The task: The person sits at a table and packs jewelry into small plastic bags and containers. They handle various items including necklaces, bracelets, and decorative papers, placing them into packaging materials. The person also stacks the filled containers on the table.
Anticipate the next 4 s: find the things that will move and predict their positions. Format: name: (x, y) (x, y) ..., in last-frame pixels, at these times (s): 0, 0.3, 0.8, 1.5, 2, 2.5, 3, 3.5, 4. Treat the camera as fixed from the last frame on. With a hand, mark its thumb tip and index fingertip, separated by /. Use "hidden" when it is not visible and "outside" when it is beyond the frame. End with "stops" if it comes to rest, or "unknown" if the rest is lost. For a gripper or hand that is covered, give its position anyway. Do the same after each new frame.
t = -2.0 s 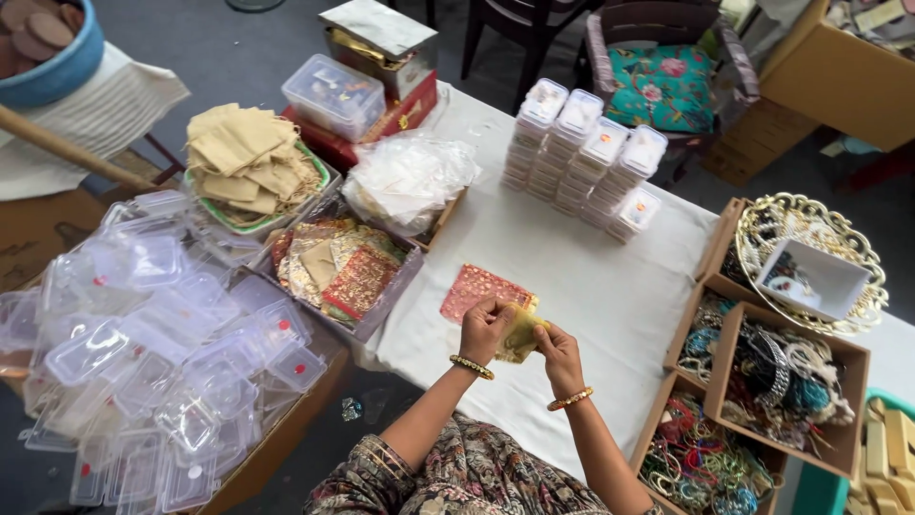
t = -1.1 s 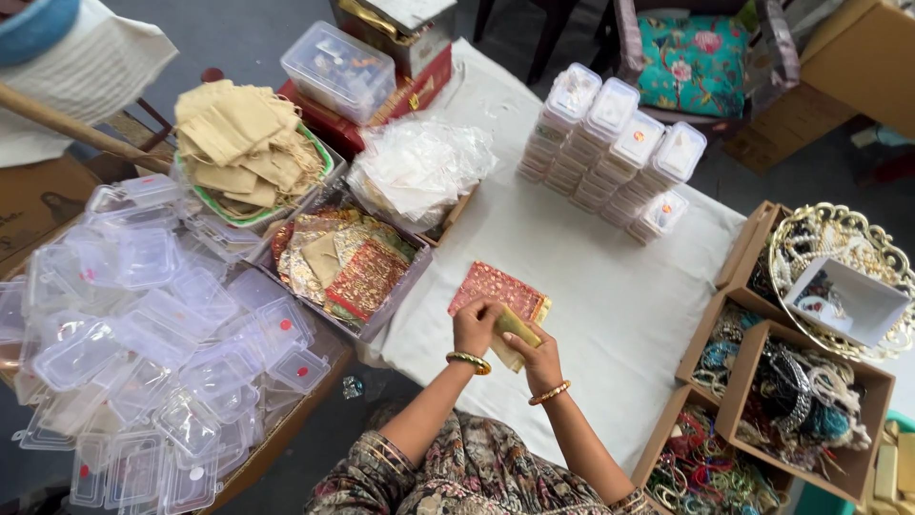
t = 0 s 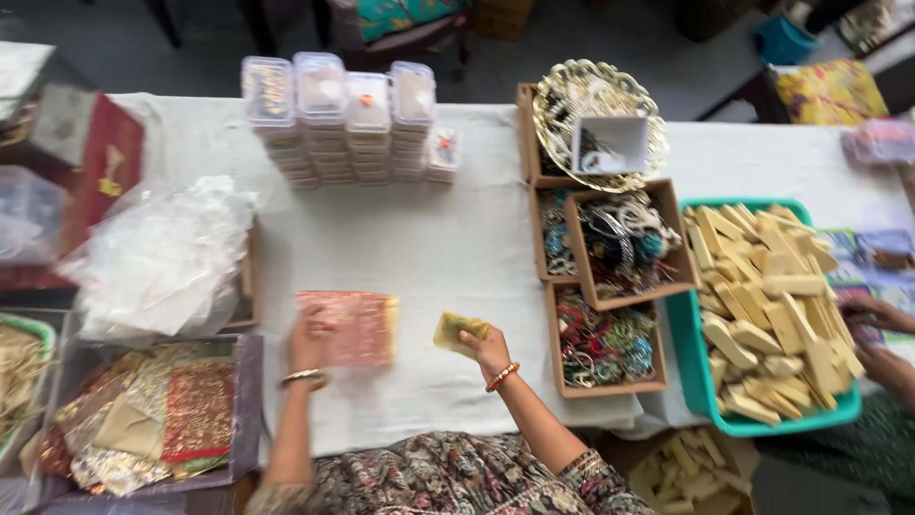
small gold fabric pouch: (459, 333) (475, 321) (424, 325) (400, 331) (402, 329) (419, 324) (420, 318) (430, 327) (439, 332)
red and gold patterned pouch: (347, 328) (140, 443) (137, 454) (147, 431) (145, 441) stops
clear plastic container with red sticker: hidden hidden hidden hidden hidden hidden outside (79, 471) (400, 359)
left hand: (315, 335)/(321, 306) (118, 443)/(117, 409) (196, 434)/(171, 420) (219, 395)/(150, 400) (85, 464)/(84, 473) outside outside (121, 508)/(124, 491) (381, 381)/(392, 382)
right hand: (462, 332)/(461, 323) (477, 321)/(477, 312) (425, 323)/(424, 316) (400, 330)/(399, 323) (404, 326)/(403, 319) (422, 320)/(419, 312) (428, 315)/(420, 307) (437, 322)/(430, 312) (442, 335)/(442, 322)

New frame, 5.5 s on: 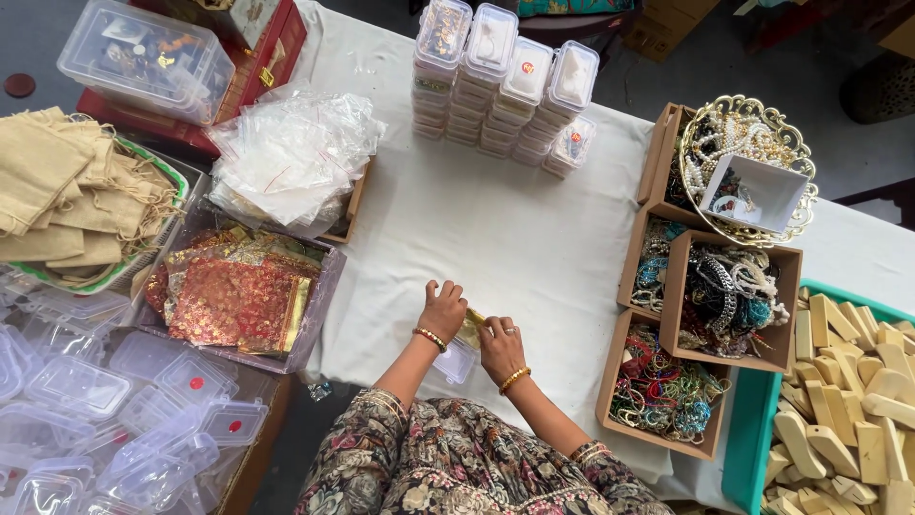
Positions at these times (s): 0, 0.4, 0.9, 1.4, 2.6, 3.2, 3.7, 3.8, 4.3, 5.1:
clear plastic container with red sticker: (460, 348) (458, 354) (454, 332) (469, 325) (453, 316) (462, 315) (465, 322) (465, 325) (458, 327) (586, 154)
left hand: (460, 307)/(458, 307) (461, 324)/(471, 318) (440, 355)/(447, 300) (462, 326)/(451, 293) (439, 298)/(435, 293) (445, 292)/(440, 275) (447, 295)/(450, 292) (447, 299)/(448, 297) (455, 306)/(440, 301) (448, 363)/(447, 352)
right hand: (481, 335)/(478, 326) (474, 343)/(475, 322) (488, 364)/(477, 324) (486, 329)/(498, 312) (463, 302)/(464, 295) (477, 296)/(475, 278) (483, 307)/(482, 288) (486, 304)/(482, 290) (475, 316)/(479, 296) (595, 169)/(602, 165)

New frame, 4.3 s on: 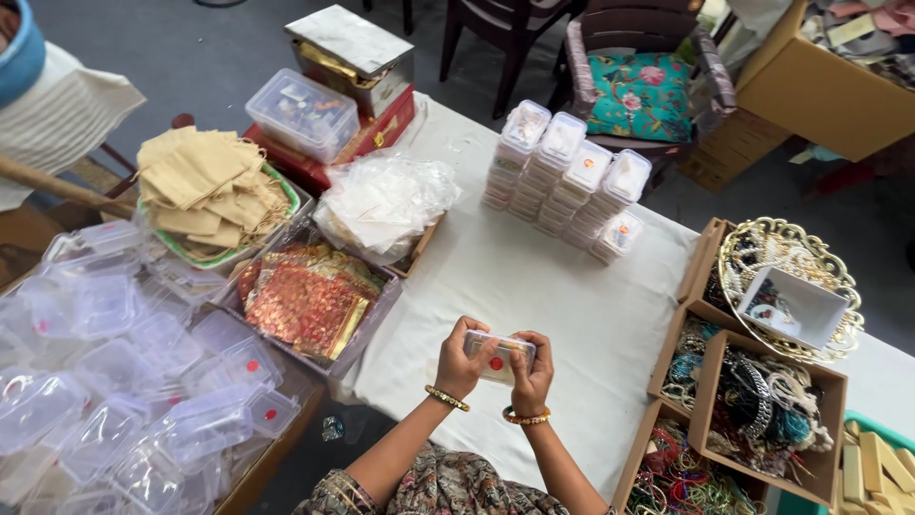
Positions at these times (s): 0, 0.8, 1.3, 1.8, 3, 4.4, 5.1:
clear plastic container with red sticker: (497, 356) (636, 237) (628, 225) (629, 226) (633, 229) (651, 216) (651, 216)
left hand: (497, 339)/(484, 333) (476, 403)/(477, 393) (477, 399)/(477, 392) (496, 413)/(495, 403) (488, 434)/(489, 422) (531, 457)/(539, 439) (536, 453)/(544, 435)
right hand: (514, 352)/(520, 336) (643, 253)/(651, 250) (633, 240)/(636, 244) (630, 284)/(645, 277) (635, 239)/(656, 234) (678, 448)/(709, 453) (723, 455)/(730, 453)

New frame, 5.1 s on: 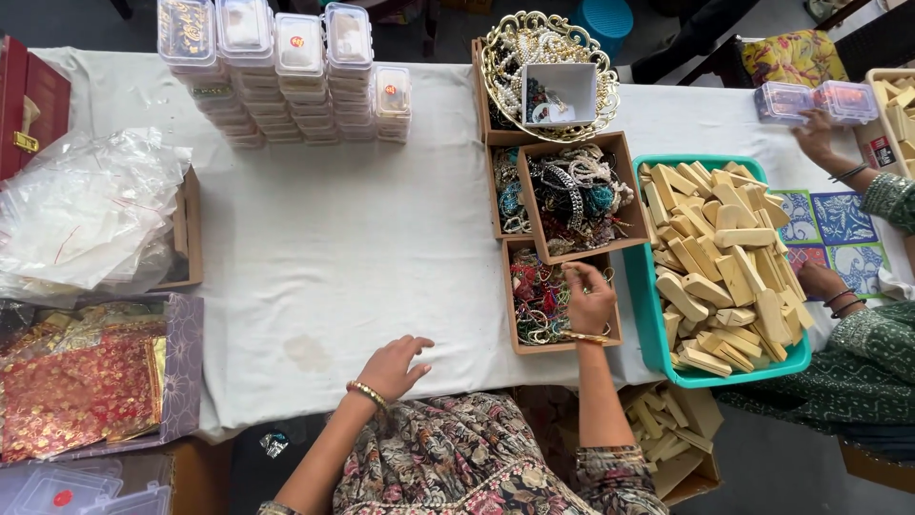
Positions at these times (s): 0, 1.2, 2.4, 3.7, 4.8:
thin beaded necklace: (570, 270) (414, 292) (398, 304) (420, 341) (421, 329)
left hand: (429, 367)/(430, 347) (385, 312)/(388, 317) (391, 263)/(395, 252) (420, 329)/(431, 330) (411, 324)/(414, 314)
right hand: (567, 270)/(571, 265) (398, 315)/(391, 305) (414, 328)/(409, 320) (425, 339)/(414, 316) (429, 322)/(427, 313)

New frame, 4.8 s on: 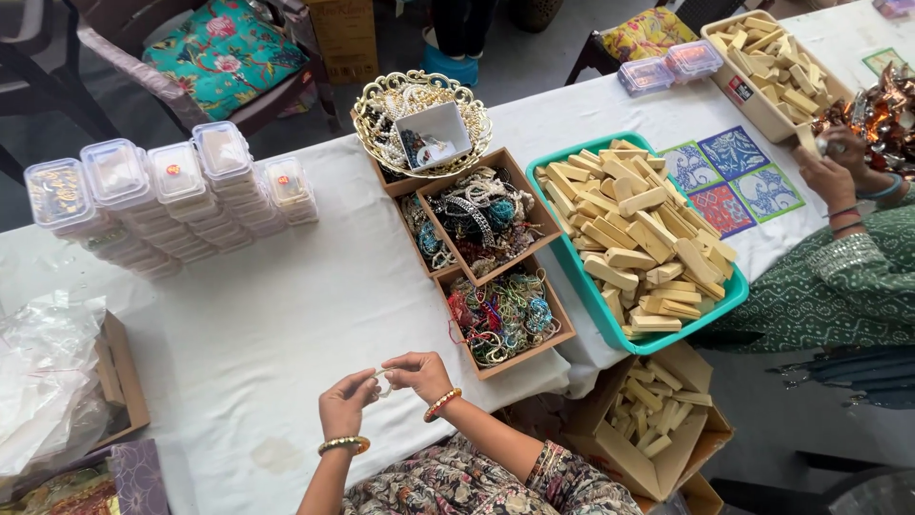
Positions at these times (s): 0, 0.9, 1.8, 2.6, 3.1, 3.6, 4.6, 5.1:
thin beaded necklace: (383, 382) (330, 376) (379, 367) (348, 386) (339, 382) (353, 363) (386, 368) (405, 367)
small clear plastic bag: hidden hidden hidden hidden hidden (16, 347) (369, 362) (395, 367)
left hand: (372, 381)/(373, 370) (321, 374)/(318, 367) (365, 360)/(366, 354) (327, 368)/(328, 361) (296, 369)/(299, 359) (50, 350)/(26, 344) (368, 358)/(361, 362) (395, 360)/(397, 367)
right hand: (388, 373)/(384, 365) (480, 336)/(480, 329) (385, 346)/(361, 352) (346, 364)/(332, 375) (335, 363)/(324, 368) (350, 345)/(340, 343) (381, 354)/(374, 347) (403, 362)/(400, 352)

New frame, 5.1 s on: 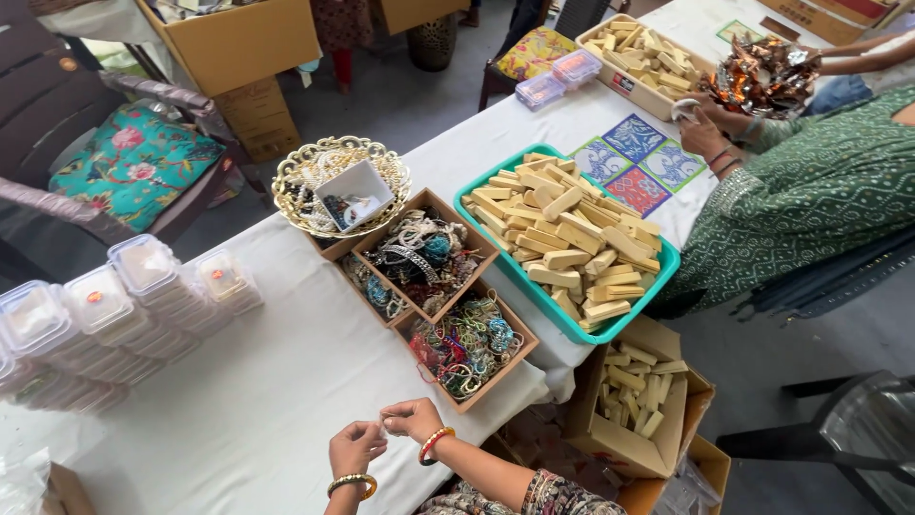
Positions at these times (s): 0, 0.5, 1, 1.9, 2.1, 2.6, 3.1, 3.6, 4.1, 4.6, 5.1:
thin beaded necklace: (390, 425) (391, 419) (388, 429) (385, 404) (378, 407) (372, 410) (366, 412) (375, 410) (373, 410) (378, 414) (379, 400)
small clear plastic bag: (380, 428) (374, 427) (375, 438) (359, 413) (354, 407) (358, 416) (356, 414) (361, 413) (357, 415) (366, 419) (356, 413)
left hand: (378, 421)/(382, 428) (373, 418)/(379, 425) (377, 431)/(378, 445) (358, 407)/(354, 417) (359, 404)/(348, 404) (357, 402)/(359, 410) (352, 405)/(357, 409) (356, 403)/(357, 411) (353, 418)/(346, 423) (385, 424)/(350, 397) (379, 427)/(350, 407)
right hand: (387, 421)/(381, 411) (380, 434)/(377, 418) (382, 442)/(377, 432) (375, 401)/(371, 396) (370, 403)/(367, 399) (362, 421)/(358, 412) (359, 413)/(357, 412) (361, 407)/(360, 410) (360, 407)/(363, 411) (368, 408)/(365, 408) (372, 395)/(368, 393)

